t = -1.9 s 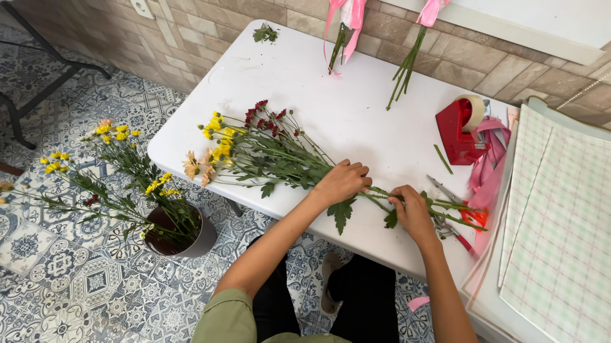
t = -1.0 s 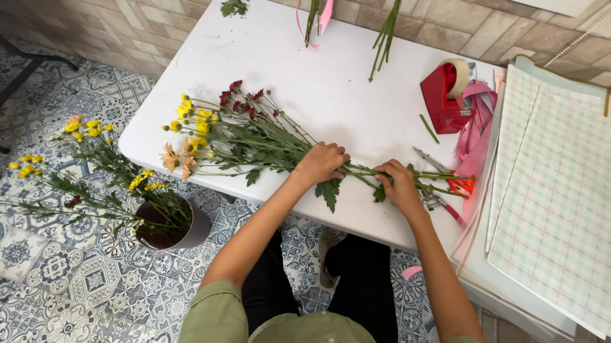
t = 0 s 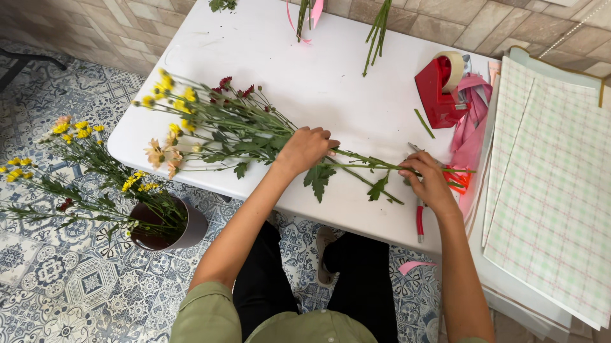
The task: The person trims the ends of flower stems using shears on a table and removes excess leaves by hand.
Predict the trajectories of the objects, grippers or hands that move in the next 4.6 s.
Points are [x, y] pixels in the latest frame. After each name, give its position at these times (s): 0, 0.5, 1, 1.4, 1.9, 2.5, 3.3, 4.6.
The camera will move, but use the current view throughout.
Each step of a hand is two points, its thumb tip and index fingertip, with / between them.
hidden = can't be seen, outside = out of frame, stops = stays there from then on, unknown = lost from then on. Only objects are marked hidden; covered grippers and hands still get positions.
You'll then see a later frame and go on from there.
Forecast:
yellow chrysanthemum stem: [279, 135] [280, 129] [278, 107] [282, 100] [287, 104] [319, 109] stops
peach chrysanthemum stem: [298, 164] [298, 164] [298, 164] [298, 164] [298, 164] [298, 164] [334, 162] [317, 157]
red-handled pruning shears: [426, 203] [426, 203] [426, 203] [426, 203] [426, 203] [427, 204] [452, 201] [441, 190]
left hand: [333, 154]/[333, 147] [335, 145]/[332, 136] [329, 119]/[322, 113] [315, 110]/[313, 106] [326, 129]/[327, 109] [358, 164]/[351, 121] [413, 175]/[410, 167] [394, 168]/[385, 174]
right hand: [399, 172]/[399, 168] [412, 155]/[408, 152] [431, 145]/[426, 141] [401, 144]/[398, 140] [444, 170]/[444, 165] [408, 223]/[433, 191] [439, 202]/[446, 192] [437, 188]/[437, 181]

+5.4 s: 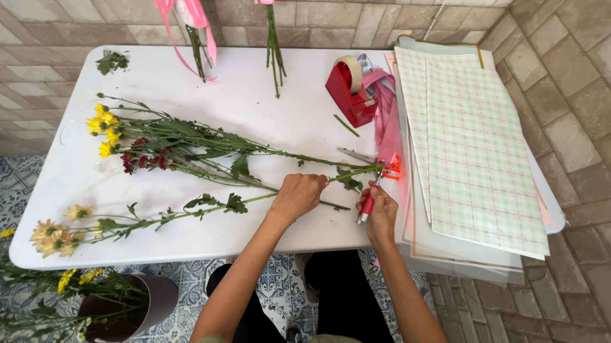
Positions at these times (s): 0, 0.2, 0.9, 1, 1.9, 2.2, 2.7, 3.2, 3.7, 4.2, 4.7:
peach chrysanthemum stem: [232, 204] [231, 194] [219, 168] [216, 160] [232, 154] [233, 172] [237, 169] [237, 180] [229, 193] [238, 185] [236, 177]
red-handled pruning shears: [370, 197] [379, 197] [362, 198] [357, 198] [345, 197] [343, 199] [341, 201] [350, 192] [350, 190] [346, 194] [327, 201]
left hand: [321, 183]/[319, 189] [327, 184]/[328, 184] [320, 172]/[324, 174] [316, 167]/[323, 165] [322, 154]/[326, 153] [325, 159]/[325, 158] [335, 160]/[332, 158] [325, 170]/[319, 154] [292, 205]/[288, 199] [290, 177]/[290, 180] [297, 159]/[296, 160]
right hand: [371, 187]/[367, 183] [388, 188]/[379, 186] [348, 208]/[370, 180] [344, 210]/[366, 184] [336, 209]/[352, 181] [336, 213]/[348, 182] [333, 216]/[346, 185] [343, 201]/[353, 178] [362, 190]/[346, 189] [354, 207]/[328, 190] [311, 216]/[317, 191]

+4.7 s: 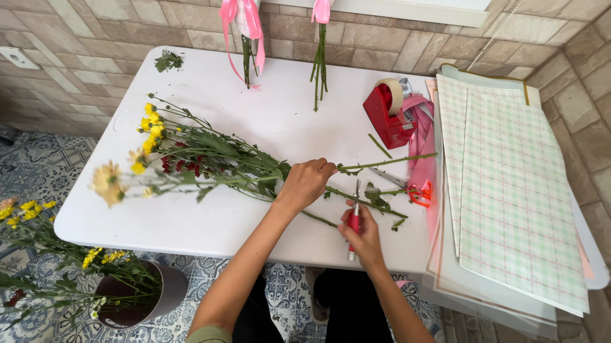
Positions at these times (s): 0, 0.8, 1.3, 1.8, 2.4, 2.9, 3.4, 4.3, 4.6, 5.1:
peach chrysanthemum stem: [272, 178] [280, 189] [276, 191] [279, 192] [278, 197] [279, 193] [272, 179] [292, 128] [293, 142] [297, 150]
red-handled pruning shears: [355, 214] [340, 199] [337, 198] [338, 198] [336, 198] [336, 199] [359, 203] [354, 216] [353, 216] [349, 209]
left hand: [332, 169]/[331, 170] [337, 177]/[333, 180] [337, 179]/[333, 181] [337, 182]/[335, 182] [337, 188]/[337, 182] [331, 189]/[339, 186] [330, 178]/[333, 178] [344, 146]/[343, 146] [338, 157]/[336, 155] [335, 170]/[335, 158]
right hand: [338, 227]/[346, 204] [326, 200]/[328, 192] [328, 198]/[331, 193] [330, 197]/[333, 193] [328, 196]/[332, 191] [329, 193]/[335, 191] [344, 201]/[354, 193] [340, 226]/[365, 203] [340, 227]/[364, 202] [338, 224]/[361, 198]

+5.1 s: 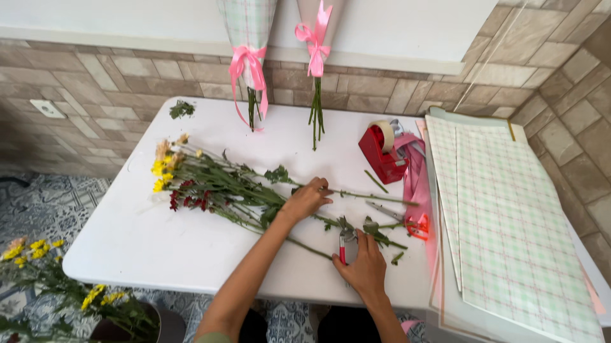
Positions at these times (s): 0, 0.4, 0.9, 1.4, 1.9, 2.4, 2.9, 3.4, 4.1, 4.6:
yellow chrysanthemum stem: [270, 197] [267, 197] [271, 197] [272, 189] [258, 191] [240, 217] [236, 224] [236, 229] [229, 228] [246, 214]
peach chrysanthemum stem: [291, 183] [288, 169] stops
red-handled pruning shears: [347, 241] [343, 244] [353, 250] [359, 252] [359, 254] [378, 249] [371, 246] [365, 245] [362, 256] [376, 248]
left hand: [332, 203]/[332, 191] [310, 214]/[303, 211] [311, 205]/[303, 206] [327, 202]/[320, 202] [320, 198]/[314, 198] [285, 218]/[282, 222] [281, 225]/[279, 229] [281, 230]/[279, 234] [273, 228]/[274, 233] [301, 222]/[298, 222]
right hand: [336, 256]/[357, 230] [331, 258]/[353, 231] [339, 259]/[355, 235] [344, 263]/[360, 241] [345, 262]/[358, 243] [370, 245]/[378, 237] [365, 240]/[372, 233] [359, 239]/[366, 236] [363, 242]/[365, 240] [362, 251]/[378, 235]

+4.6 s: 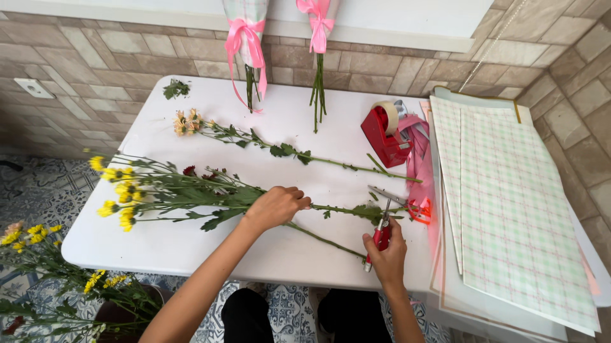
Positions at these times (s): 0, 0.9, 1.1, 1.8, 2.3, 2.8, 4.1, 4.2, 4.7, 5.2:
yellow chrysanthemum stem: [250, 198] [262, 190] [262, 193] [261, 196] [281, 200] stops
red-handled pruning shears: [381, 232] [351, 227] [339, 226] [335, 224] [358, 223] [378, 224] [381, 226] [380, 226] [381, 225] [374, 223]
left hand: [304, 206]/[302, 206] [316, 187]/[314, 185] [315, 189]/[310, 194] [320, 187]/[314, 202] [329, 186]/[330, 195] [329, 184]/[322, 194] [331, 186]/[323, 197] [331, 186]/[322, 196] [331, 195]/[328, 194] [331, 192]/[331, 190]
right hand: [366, 235]/[383, 219] [339, 234]/[353, 216] [327, 230]/[334, 213] [323, 223]/[339, 210] [347, 224]/[359, 210] [368, 234]/[367, 213] [372, 240]/[374, 212] [371, 240]/[374, 212] [373, 241]/[377, 215] [368, 241]/[381, 210]

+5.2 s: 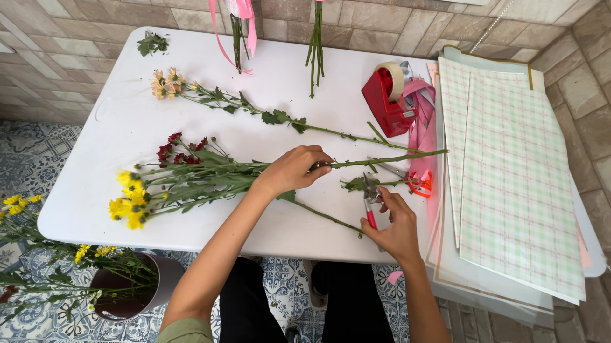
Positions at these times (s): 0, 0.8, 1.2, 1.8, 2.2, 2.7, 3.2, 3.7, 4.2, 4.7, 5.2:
yellow chrysanthemum stem: [269, 173] [271, 177] [267, 178] [263, 173] [259, 129] [280, 125] [279, 123] [268, 137] stops
dark red chrysanthemum stem: [263, 188] [263, 188] [263, 188] [263, 188] [263, 188] [263, 188] [263, 188] [263, 188] [263, 188] [261, 201] [268, 219]
red-handled pruning shears: [372, 200] [363, 191] [364, 190] [362, 187] [361, 166] [358, 170] [358, 173] [355, 176] [360, 176] [381, 170] [391, 177]
left hand: [328, 168]/[328, 165] [328, 173]/[328, 169] [327, 173]/[327, 171] [320, 173]/[320, 176] [322, 138]/[320, 143] [321, 137]/[321, 136] [321, 135]/[318, 128] [311, 142]/[310, 143] [327, 194]/[324, 181] [315, 210]/[308, 209] [332, 221]/[330, 223]
right hand: [365, 219]/[381, 187] [361, 209]/[374, 180] [367, 207]/[374, 180] [357, 206]/[374, 175] [357, 183]/[373, 153] [354, 186]/[368, 158] [355, 188]/[369, 162] [353, 190]/[366, 163] [355, 192]/[370, 167] [371, 187]/[391, 164] [381, 191]/[397, 169]

